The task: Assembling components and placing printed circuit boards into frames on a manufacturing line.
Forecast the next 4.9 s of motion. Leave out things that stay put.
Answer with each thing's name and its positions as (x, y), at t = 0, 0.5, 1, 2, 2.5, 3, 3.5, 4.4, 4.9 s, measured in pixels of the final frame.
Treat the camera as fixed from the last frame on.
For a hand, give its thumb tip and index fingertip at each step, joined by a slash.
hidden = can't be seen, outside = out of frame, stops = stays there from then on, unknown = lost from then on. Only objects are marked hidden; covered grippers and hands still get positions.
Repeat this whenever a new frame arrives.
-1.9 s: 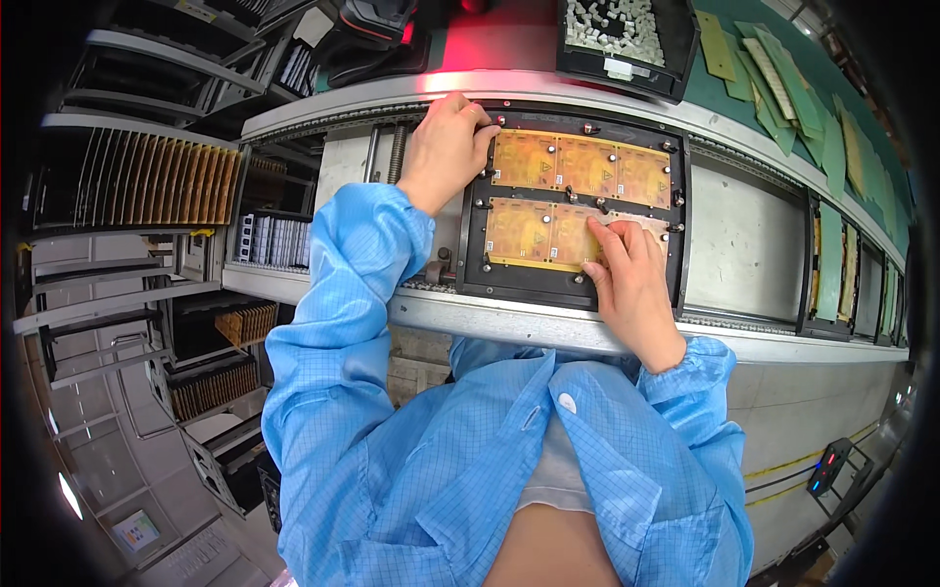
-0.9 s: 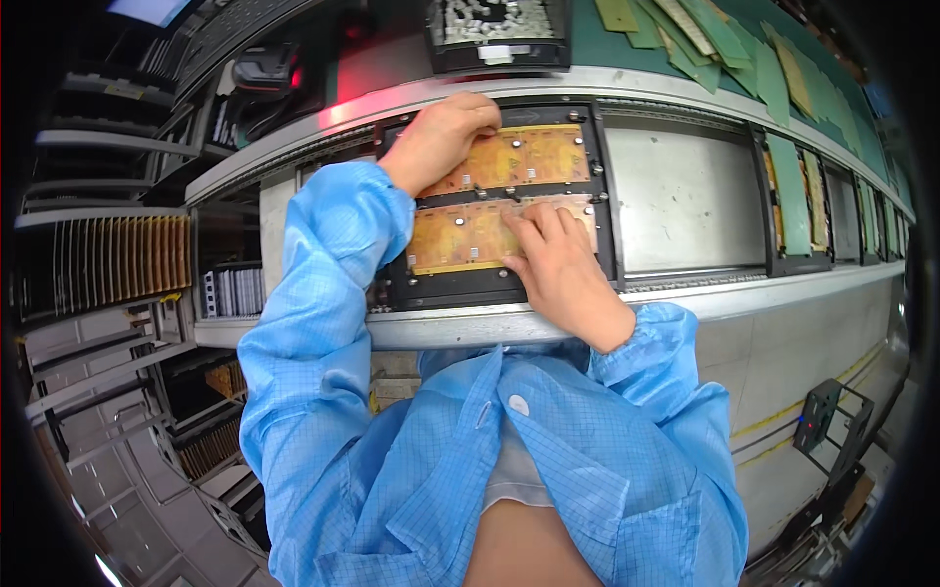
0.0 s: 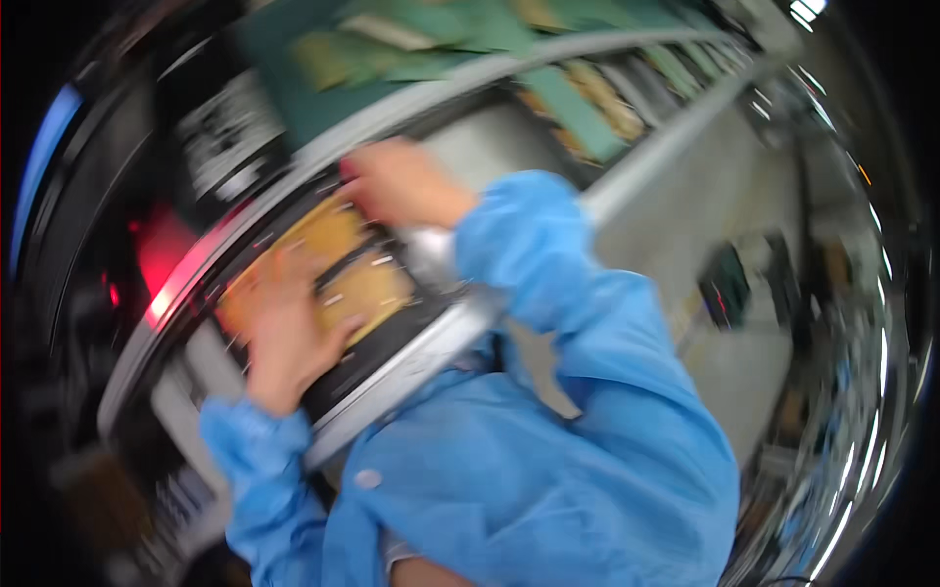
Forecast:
black carrier frame: (326, 279) (307, 304) stops
left hand: (351, 317)/(306, 250) (368, 315)/(306, 250) (311, 308)/(266, 259) (236, 433)/(233, 420) (238, 432)/(234, 419) (231, 421)/(223, 410) (244, 328)/(237, 310) (254, 305)/(249, 290) (239, 288)/(241, 279)
right hand: (350, 193)/(365, 179) (330, 195)/(351, 171) (229, 152)/(241, 127) (227, 149)/(226, 141) (269, 282)/(266, 281) (328, 216)/(318, 210) (392, 174)/(375, 175) (261, 69)/(255, 65) (351, 175)/(341, 172)

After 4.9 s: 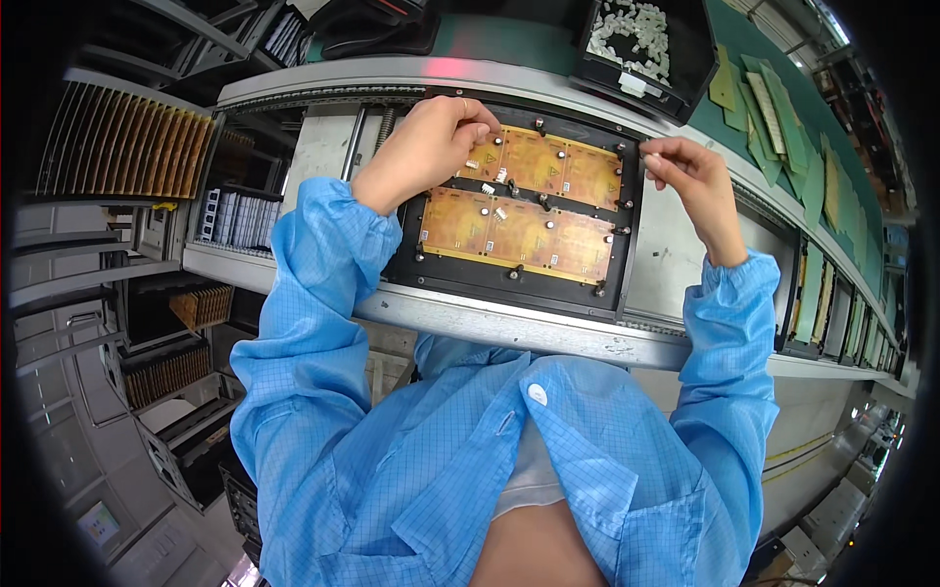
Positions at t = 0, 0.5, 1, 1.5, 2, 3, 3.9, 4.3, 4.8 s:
small white connector: (486, 132) (546, 130) (547, 136) stops
small white connector: (651, 157) (672, 172) (677, 178) (597, 146) (585, 143) hidden (603, 158) stops
small white connector: hidden hidden hidden hidden hidden (510, 194) (541, 203) stops
small white connector: hidden hidden hidden hidden hidden (513, 139) (622, 220) (593, 219) (585, 220)
left hand: (485, 132)/(490, 128) (525, 131)/(526, 125) (519, 135)/(522, 130) (466, 168)/(462, 152) (447, 158)/(448, 150) (501, 203)/(507, 190) (522, 221)/(534, 209) (517, 205)/(529, 193) (496, 189)/(504, 171)
right hand: (647, 159)/(639, 147) (671, 175)/(662, 159) (667, 179)/(662, 161) (613, 149)/(603, 137) (598, 146)/(588, 134) (531, 148)/(529, 135) (626, 221)/(615, 206) (605, 220)/(595, 209) (591, 222)/(583, 202)

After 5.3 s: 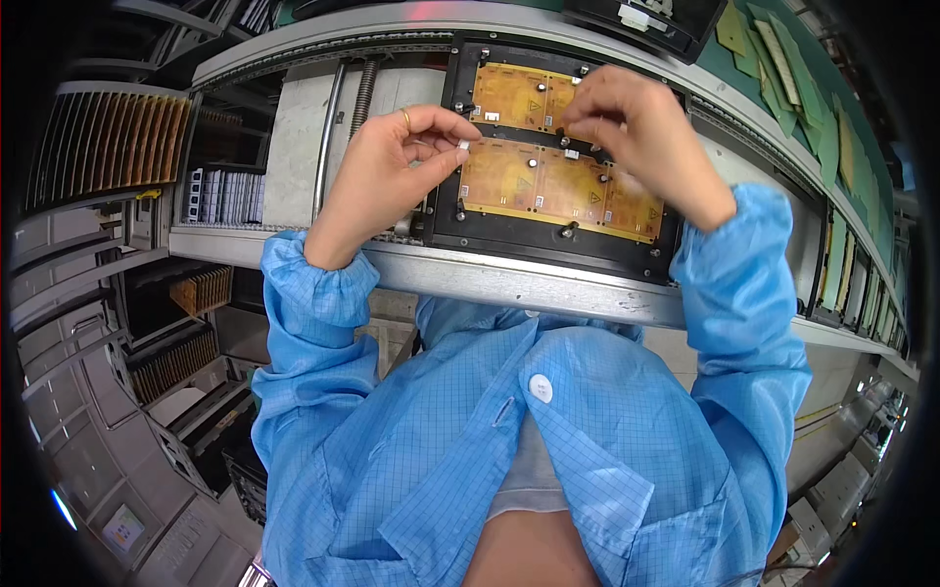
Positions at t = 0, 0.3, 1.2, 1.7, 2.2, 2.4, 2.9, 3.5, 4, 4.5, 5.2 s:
olive green weight strip: (733, 29) (733, 29) (733, 29) (733, 29) (733, 29) (733, 29) (733, 29) (733, 29) (755, 48) (666, 147) (653, 153)
small white connector: (463, 145) (466, 168) (451, 153) (467, 145) (486, 137) (505, 142) (529, 147) stops
small white connector: (567, 126) (542, 63) (513, 66) (519, 66) (526, 68) (529, 68) (537, 70) stops
left hand: (465, 155)/(474, 136) (462, 180)/(471, 151) (449, 162)/(456, 136) (458, 154)/(462, 136) (471, 142)/(475, 130) (492, 145)/(500, 134) (514, 149)/(528, 138) (495, 182)/(520, 148) (438, 168)/(467, 126) (435, 194)/(470, 151) (424, 189)/(445, 152)
right hand: (577, 120)/(573, 106) (537, 70)/(534, 62) (526, 63)/(515, 50) (529, 64)/(525, 54) (530, 80)/(522, 67) (522, 117)/(514, 104) outside (721, 36)/(743, 35) (758, 82)/(764, 65) (649, 207)/(674, 173) (702, 45)/(729, 39)

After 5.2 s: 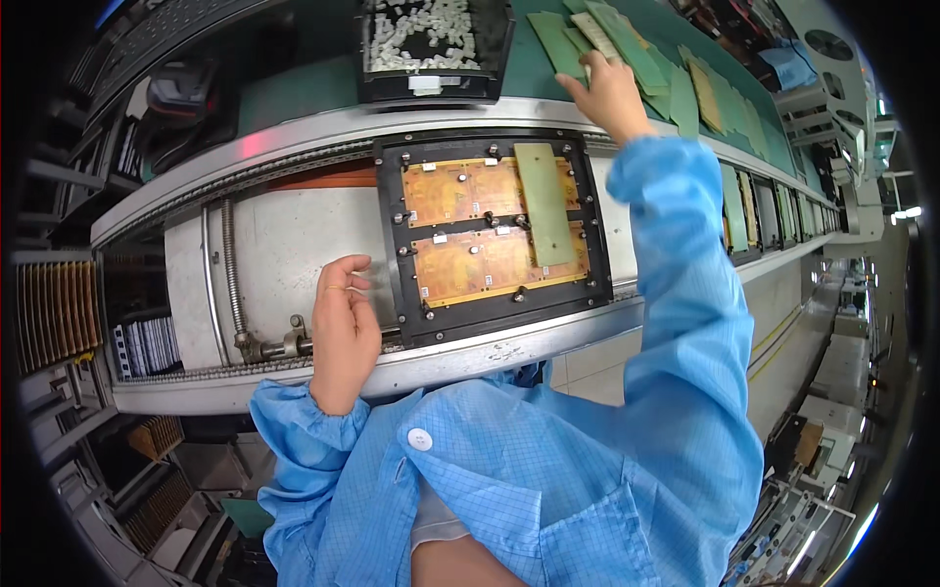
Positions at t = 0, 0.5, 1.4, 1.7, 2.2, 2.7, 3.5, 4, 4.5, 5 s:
whitish weight strip: (595, 35) (595, 35) (595, 35) (595, 35) (595, 35) (595, 35) (550, 140) (465, 209) (489, 208) (489, 208)
wide green weight strip: (629, 47) (629, 47) (614, 39) (612, 35) (600, 52) (633, 42) (614, 50) stops
left hand: (354, 303)/(364, 264) (360, 305)/(382, 274) (356, 302)/(375, 273) (354, 302)/(371, 273) (351, 301)/(366, 273) (346, 301)/(363, 273) (380, 329)/(396, 280) (381, 327)/(398, 283) (385, 316)/(415, 273) (394, 304)/(432, 264)
right hand: (563, 81)/(586, 65) (585, 79)/(603, 70) (626, 69)/(652, 57) (634, 64)/(647, 52) (673, 59)/(685, 71) (650, 57)/(662, 42) (556, 194)/(567, 157) (457, 254)/(476, 219) (575, 256)/(586, 237) (490, 301)/(515, 292)

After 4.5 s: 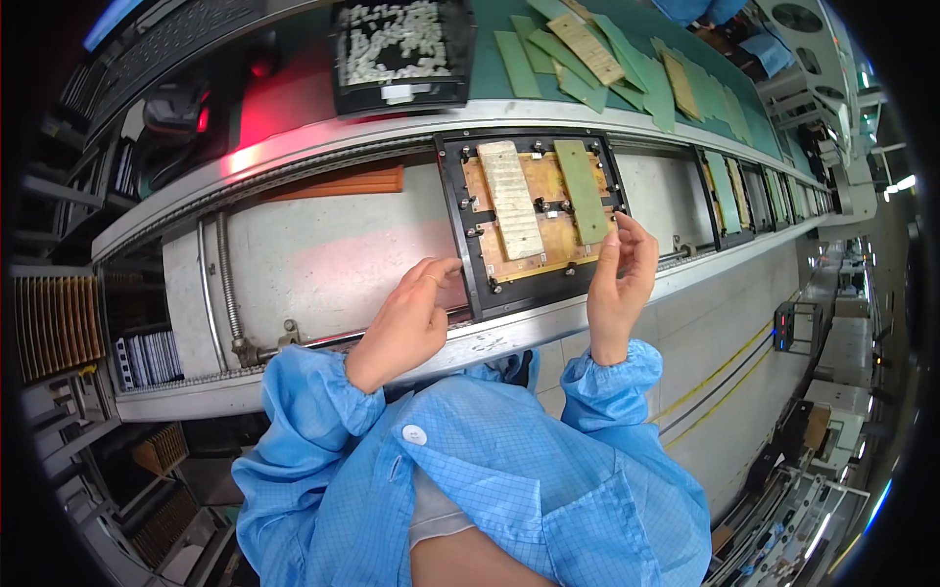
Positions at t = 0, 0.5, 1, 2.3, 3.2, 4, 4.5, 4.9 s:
black carrier frame: hidden hidden (158, 564) (192, 555) (115, 317) (194, 277) (175, 319) (167, 324)
left hand: (422, 308)/(451, 264) (426, 298)/(462, 256) (195, 547)/(198, 540) outside (163, 291)/(147, 269) (198, 271)/(211, 257) (53, 308)/(35, 300) unknown
right hand: (604, 236)/(611, 219) (526, 286)/(549, 275) (418, 253)/(426, 229) (305, 276)/(298, 258) (308, 222)/(321, 176) (328, 219)/(343, 224) (331, 212)/(339, 210) (335, 192)/(336, 190)

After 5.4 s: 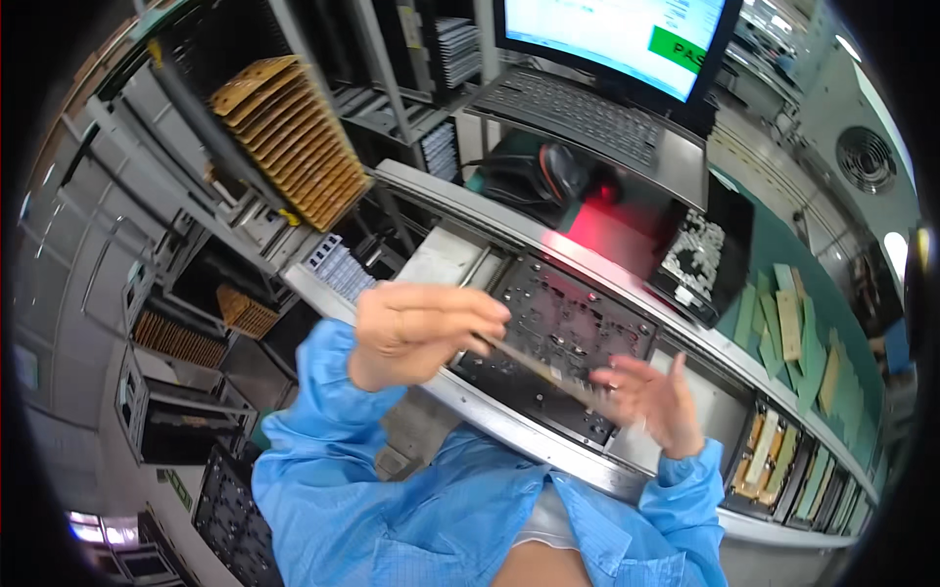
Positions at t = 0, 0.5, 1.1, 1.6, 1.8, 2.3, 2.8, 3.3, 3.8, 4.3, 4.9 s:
amber circuit board panel: (536, 367) (624, 296) (652, 271) (602, 365) (622, 382) (634, 369) (643, 312) (598, 313) (587, 323) (602, 336) (602, 336)
amber circuit board panel: hidden (594, 334) (609, 298) (529, 355) (543, 370) (549, 355) (565, 297) (391, 294) (412, 302) (484, 341) (572, 378)
left hand: (477, 329)/(492, 320) (438, 285)/(433, 262) (440, 293)/(439, 279) (541, 362)/(525, 316) (558, 392)/(543, 346) (585, 384)/(559, 335) (594, 322)/(565, 279) (409, 282)/(359, 257) (429, 295)/(392, 270) (507, 345)/(479, 305) (442, 326)/(427, 296)
right hand: (680, 360)/(617, 364) (666, 347)/(689, 318) (662, 316)/(702, 297) (594, 424)/(663, 353) (584, 412)/(615, 363) (599, 382)/(631, 356) (610, 328)/(643, 303) (606, 316)/(615, 288) (598, 336)/(601, 299) (553, 398)/(565, 352) (611, 398)/(603, 363)

